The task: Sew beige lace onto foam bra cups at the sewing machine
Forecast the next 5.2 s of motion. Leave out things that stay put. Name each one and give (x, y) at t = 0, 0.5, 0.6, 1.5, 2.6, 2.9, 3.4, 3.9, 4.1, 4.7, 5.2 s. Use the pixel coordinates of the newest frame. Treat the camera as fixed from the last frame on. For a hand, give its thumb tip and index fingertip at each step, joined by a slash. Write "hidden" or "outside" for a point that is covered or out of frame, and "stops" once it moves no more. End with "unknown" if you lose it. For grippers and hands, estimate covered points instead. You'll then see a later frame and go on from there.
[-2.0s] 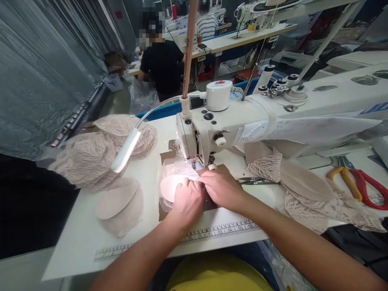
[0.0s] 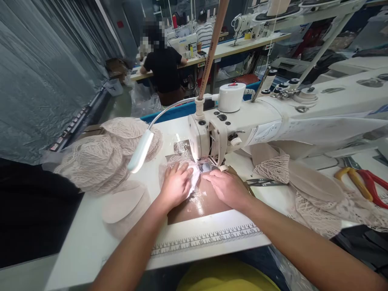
beige lace-covered foam bra cup: (181, 176) (193, 219) (196, 220) (200, 213) (196, 204) (192, 202) (182, 190) stops
left hand: (188, 182)/(195, 171) (192, 191)/(193, 181) (197, 198)/(194, 196) (205, 202)/(209, 195) (198, 185)/(204, 174) (194, 187)/(203, 173) (199, 195)/(203, 194) (201, 198)/(199, 200) (199, 196)/(198, 203) (192, 194)/(194, 200) (197, 201)/(204, 200)
right hand: (214, 180)/(202, 178) (211, 197)/(205, 199) (210, 197)/(205, 198) (216, 186)/(211, 188) (214, 184)/(208, 184) (214, 185)/(206, 184) (217, 183)/(208, 185) (215, 186)/(207, 188) (218, 191)/(211, 194) (213, 200)/(206, 200) (219, 205)/(210, 202)

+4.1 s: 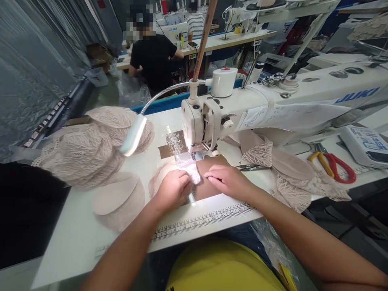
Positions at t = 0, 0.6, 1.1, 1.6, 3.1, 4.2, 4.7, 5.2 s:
beige lace-covered foam bra cup: (173, 179) (174, 178) (175, 179) (175, 178) (173, 169) (170, 160) stops
left hand: (193, 181)/(192, 189) (186, 181)/(188, 186) (191, 187)/(198, 186) (192, 188)/(200, 184) (185, 175)/(197, 166) (186, 171)/(196, 165) (187, 169)/(196, 163) (186, 166)/(193, 159)
right hand: (210, 176)/(204, 180) (206, 186)/(199, 186) (211, 189)/(203, 188) (211, 186)/(204, 185) (208, 177)/(202, 178) (205, 166)/(196, 164) stops

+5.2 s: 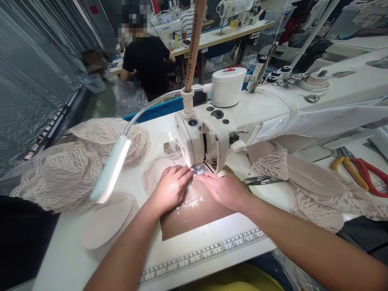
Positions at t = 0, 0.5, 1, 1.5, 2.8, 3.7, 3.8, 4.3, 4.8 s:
beige lace-covered foam bra cup: (166, 175) (186, 208) (186, 206) (183, 205) (176, 185) (171, 178) (171, 178) (169, 177) (168, 180)
left hand: (186, 182)/(195, 174) (188, 186)/(189, 183) (195, 190)/(198, 178) (192, 192)/(199, 182) (192, 189)/(200, 180) (195, 194)/(200, 184) (193, 193)/(200, 184) (197, 192)/(198, 179) (195, 191)/(195, 181)
right hand: (208, 181)/(197, 178) (206, 185)/(199, 185) (205, 186)/(203, 189) (209, 186)/(199, 184) (207, 185)/(200, 184) (206, 183)/(198, 180) stops

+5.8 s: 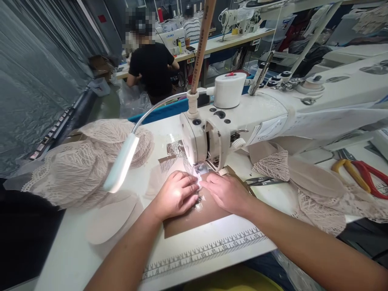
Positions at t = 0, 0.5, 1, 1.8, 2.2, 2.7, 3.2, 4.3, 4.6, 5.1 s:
beige lace-covered foam bra cup: (170, 178) (165, 173) (159, 166) (152, 173) stops
beige lace-covered foam bra cup: (114, 221) (114, 221) (114, 221) (139, 267) (199, 221) (200, 216) (201, 219) (200, 218) (199, 216) (196, 211)
left hand: (198, 197)/(203, 189) (189, 183)/(195, 175) (172, 173)/(177, 167) (120, 262)/(121, 245) (186, 199)/(183, 199) (192, 185)/(192, 187) (201, 195)/(205, 190) (193, 185)/(192, 186) (190, 179)/(191, 179) (193, 182)/(197, 180)
right hand: (210, 187)/(200, 184) (208, 184)/(198, 180) (208, 183)/(198, 181) (207, 184)/(197, 181) (208, 198)/(213, 206) (206, 190)/(206, 192) (209, 187)/(205, 187) (207, 188)/(202, 188) (207, 187)/(205, 190) (204, 185)/(200, 184)

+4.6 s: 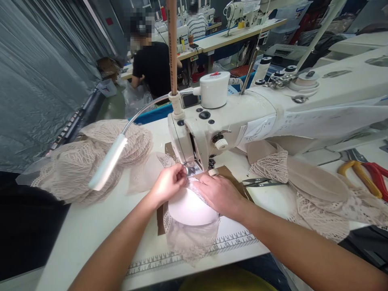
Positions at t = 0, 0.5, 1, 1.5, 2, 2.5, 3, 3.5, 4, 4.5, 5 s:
beige lace-covered foam bra cup: (193, 215) (190, 211) (187, 209) (184, 202) (182, 202) (179, 199) (178, 198) (177, 197) (176, 190) (174, 184) (171, 179)
left hand: (185, 178)/(186, 178) (187, 182)/(191, 180) (191, 190)/(192, 175) (185, 186)/(192, 174) (192, 195)/(193, 188) (186, 188)/(189, 184) (187, 191)/(197, 185) (186, 189)/(197, 181) (187, 187)/(197, 180) (188, 187)/(194, 175) (189, 192)/(195, 180)
right hand: (201, 187)/(200, 189) (199, 184)/(196, 184) (203, 185)/(197, 183) (205, 182)/(199, 183) (205, 185)/(204, 191) (205, 184)/(199, 185) (203, 185)/(199, 187) (204, 182)/(196, 181) (204, 182)/(196, 181) (204, 182)/(195, 180) (202, 185)/(196, 185)

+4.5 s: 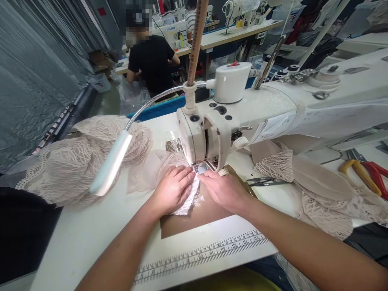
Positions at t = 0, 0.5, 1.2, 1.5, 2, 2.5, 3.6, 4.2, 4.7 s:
beige lace-covered foam bra cup: (177, 184) (174, 179) stops
left hand: (192, 187)/(198, 175) (194, 193)/(200, 180) (197, 191)/(199, 178) (198, 193)/(199, 177) (196, 193)/(200, 180) (195, 193)/(192, 193) (192, 190)/(189, 200) (195, 198)/(202, 193) (194, 198)/(200, 193)
right hand: (208, 182)/(199, 179) (207, 185)/(200, 185) (209, 183)/(200, 179) (210, 183)/(202, 182) (209, 192)/(203, 194) (210, 192)/(203, 194) (208, 198)/(203, 198) (209, 203)/(204, 202) (211, 194)/(204, 195)

